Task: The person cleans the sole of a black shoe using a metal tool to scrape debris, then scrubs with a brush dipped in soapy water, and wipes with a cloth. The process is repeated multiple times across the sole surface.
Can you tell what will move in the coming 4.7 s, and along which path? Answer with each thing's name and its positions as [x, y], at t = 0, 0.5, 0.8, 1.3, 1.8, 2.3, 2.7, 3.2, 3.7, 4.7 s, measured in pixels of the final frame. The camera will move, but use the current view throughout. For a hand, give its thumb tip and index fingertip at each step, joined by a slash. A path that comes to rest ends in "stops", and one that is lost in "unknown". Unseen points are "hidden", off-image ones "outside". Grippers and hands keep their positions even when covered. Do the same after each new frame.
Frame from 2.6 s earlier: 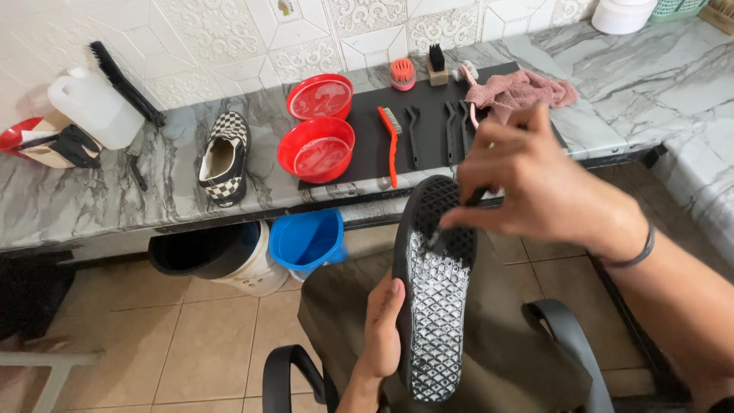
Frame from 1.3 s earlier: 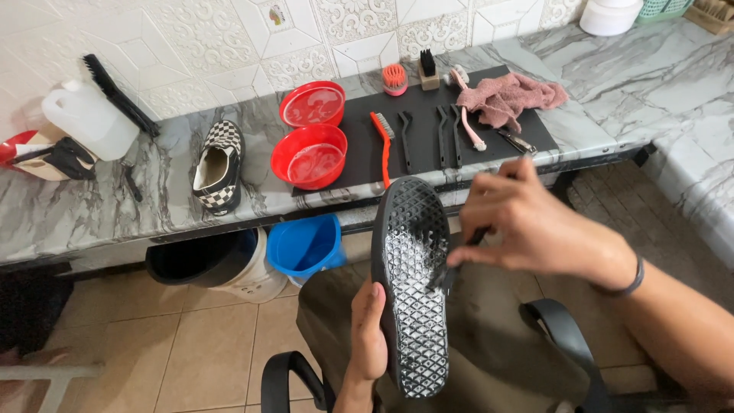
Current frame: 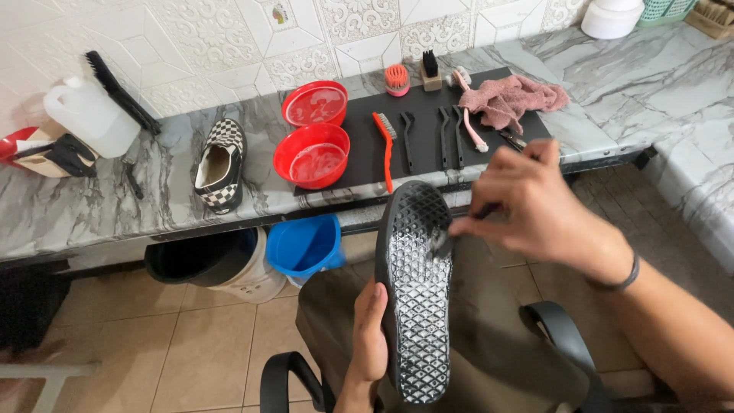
black shoe with waffle sole: [415, 291] [409, 288] [390, 291] [367, 292] [352, 296] [348, 291] [358, 295] [401, 309] [398, 312] [391, 306]
small black scrub brush: [473, 220] [483, 213] [470, 190] [371, 95] [350, 95] [342, 144] [392, 121] [493, 245] [438, 245] [429, 127]
left hand: [381, 284]/[405, 260] [371, 283]/[393, 258] [350, 289]/[366, 267] [331, 290]/[345, 264] [307, 297]/[330, 278] [303, 289]/[342, 260] [313, 290]/[357, 262] [365, 308]/[382, 280] [365, 311]/[388, 276] [356, 310]/[364, 298]
right hand: [452, 234]/[484, 221] [467, 230]/[488, 214] [449, 206]/[473, 198] [382, 99]/[369, 91] [363, 95]/[348, 91] [363, 137]/[339, 139] [415, 132]/[399, 115] [490, 242]/[499, 250] [419, 249]/[438, 245] [431, 133]/[435, 136]

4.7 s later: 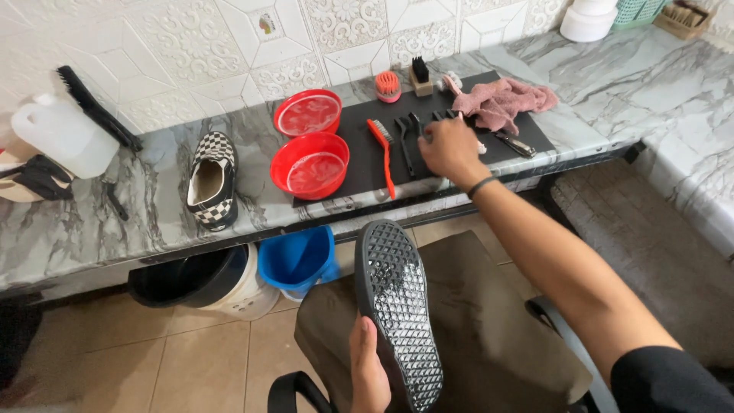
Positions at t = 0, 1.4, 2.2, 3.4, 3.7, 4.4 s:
black shoe with waffle sole: [398, 315] [411, 322] [413, 322] [415, 322] [408, 321] [415, 323]
metal scraping tool: [515, 143] [450, 297] [456, 299] [454, 302] [458, 298] [449, 302]
left hand: [364, 323]/[369, 309] [386, 329]/[393, 293] [388, 326]/[406, 294] [390, 325]/[404, 292] [384, 321]/[398, 291] [389, 324]/[407, 291]
right hand: [425, 139]/[429, 142] [461, 310]/[443, 281] [469, 310]/[447, 282] [460, 307]/[437, 291] [462, 304]/[440, 290] [455, 308]/[439, 292]

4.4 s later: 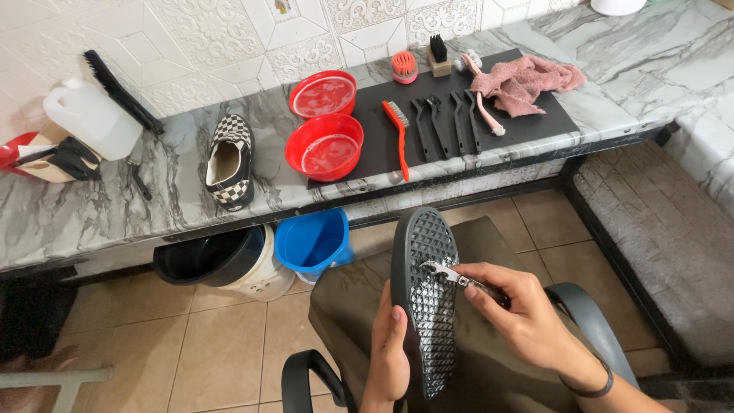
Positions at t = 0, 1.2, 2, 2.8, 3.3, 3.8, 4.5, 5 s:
black shoe with waffle sole: [427, 302] [415, 298] [411, 301] [389, 293] [393, 227] [348, 244] [343, 241] [322, 248]
metal scraping tool: [461, 280] [487, 264] [574, 99] [564, 104] stops
pink cloth: [524, 81] [524, 81] [524, 81] outside [470, 238] [466, 276] [421, 284] [404, 285]
left hand: [400, 302]/[419, 271] [388, 296]/[401, 269] [383, 297]/[394, 277] [353, 291]/[368, 273] [375, 258]/[384, 221] [318, 269]/[317, 227] [335, 289]/[330, 252] [309, 293]/[312, 253]
right hand: [468, 289]/[452, 273] [492, 268]/[462, 270] [577, 105]/[573, 98] outside [458, 273]/[463, 206] [489, 274]/[480, 256] [420, 325]/[410, 251] [413, 311]/[400, 257]

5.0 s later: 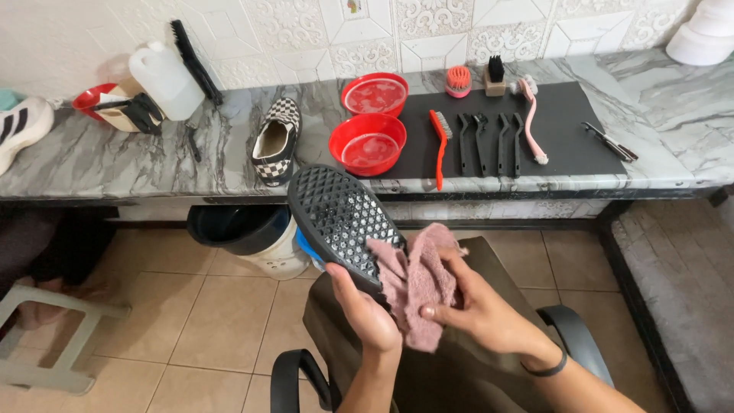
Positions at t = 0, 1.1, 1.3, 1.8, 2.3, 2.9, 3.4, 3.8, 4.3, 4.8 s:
black shoe with waffle sole: [347, 233] [384, 224] [382, 225] [367, 238] [378, 229] [382, 223] [405, 268] [405, 268] [393, 277] [395, 285]
pink cloth: [419, 281] [417, 271] [416, 305] [434, 312] [412, 298] [418, 280] [452, 224] [434, 234] [462, 231] [569, 117]
left hand: [328, 271]/[337, 236] [371, 266]/[384, 230] [360, 257]/[376, 231] [337, 258]/[342, 228] [355, 259]/[368, 251] [367, 262]/[395, 236] [359, 265]/[371, 239] [362, 264]/[374, 233] [345, 274]/[369, 247] [348, 274]/[376, 257]
right hand: [421, 311]/[419, 258] [425, 308]/[415, 269] [439, 308]/[421, 285] [445, 312]/[427, 298] [419, 338]/[403, 313] [440, 315]/[423, 271] [469, 225]/[471, 207] [442, 245]/[455, 227] [463, 240]/[470, 215] [498, 126]/[511, 121]

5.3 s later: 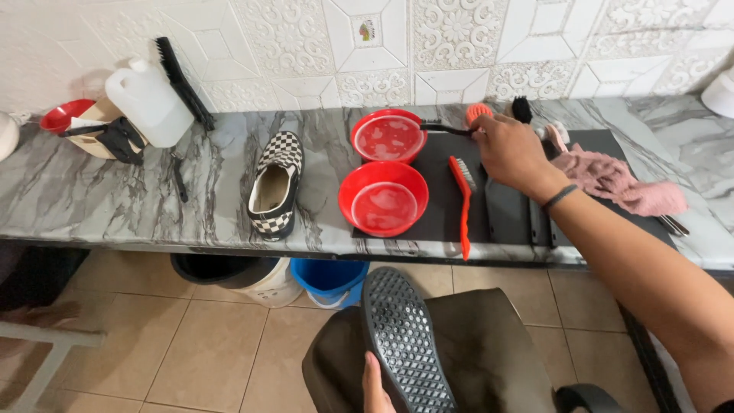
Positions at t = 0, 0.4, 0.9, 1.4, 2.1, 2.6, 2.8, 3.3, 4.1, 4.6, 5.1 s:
black shoe with waffle sole: [406, 348] [393, 343] [398, 367] [445, 382] outside outside outside [457, 411] [450, 406] [446, 403] [443, 404]
small black scrub brush: [461, 131] [405, 128] [409, 194] [581, 366] outside outside outside outside outside outside outside
left hand: [375, 371]/[370, 354] [366, 370]/[363, 351] [356, 363]/[410, 352] [398, 369]/[409, 338] [425, 404]/[438, 371] [436, 412]/[464, 381] [431, 407]/[458, 378] [415, 398]/[426, 369] [406, 396]/[420, 364] [397, 392]/[409, 368] [396, 389]/[408, 364]
right hand: [479, 133]/[477, 130] [432, 132]/[436, 137] [431, 192]/[435, 192] [521, 256]/[538, 257] [479, 372]/[506, 336] [490, 335]/[515, 311] outside/[498, 388] [496, 353]/[520, 330] [501, 333]/[529, 318] [526, 361]/[534, 334] [522, 401]/[538, 373]

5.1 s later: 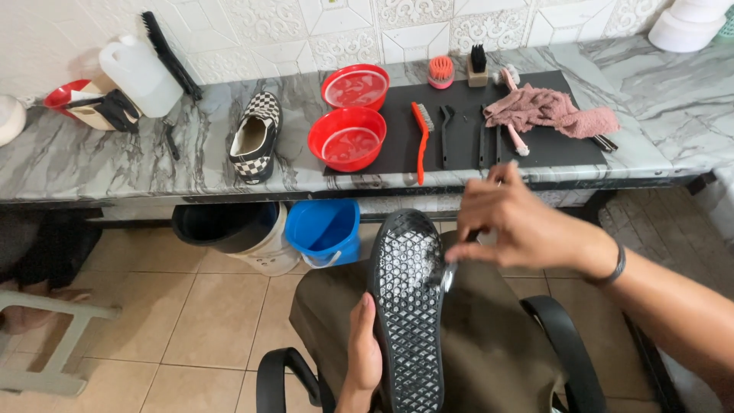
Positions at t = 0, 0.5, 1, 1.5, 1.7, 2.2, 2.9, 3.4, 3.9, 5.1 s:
black shoe with waffle sole: [408, 312] [404, 309] [402, 310] [402, 306] [394, 302] [380, 295] [372, 293] [372, 290] [368, 291] [381, 300]
small black scrub brush: [463, 247] [438, 284] [438, 268] [448, 260] [465, 236] [456, 248] [457, 241] [448, 254] [443, 264] [448, 170]
left hand: [365, 299]/[379, 284] [364, 295]/[367, 287] [362, 293]/[379, 276] [363, 295]/[383, 270] [356, 298]/[373, 269] [349, 307]/[354, 271] [343, 317]/[343, 272] [350, 316]/[353, 274] [350, 321]/[342, 272] [332, 305]/[348, 281]
right hand: [452, 272]/[470, 255] [422, 302]/[450, 283] [423, 285]/[451, 272] [430, 267]/[456, 259] [444, 239]/[472, 236] [435, 251]/[460, 251] [440, 240]/[463, 246] [431, 254]/[454, 258] [423, 268]/[448, 268] [429, 170]/[451, 170]

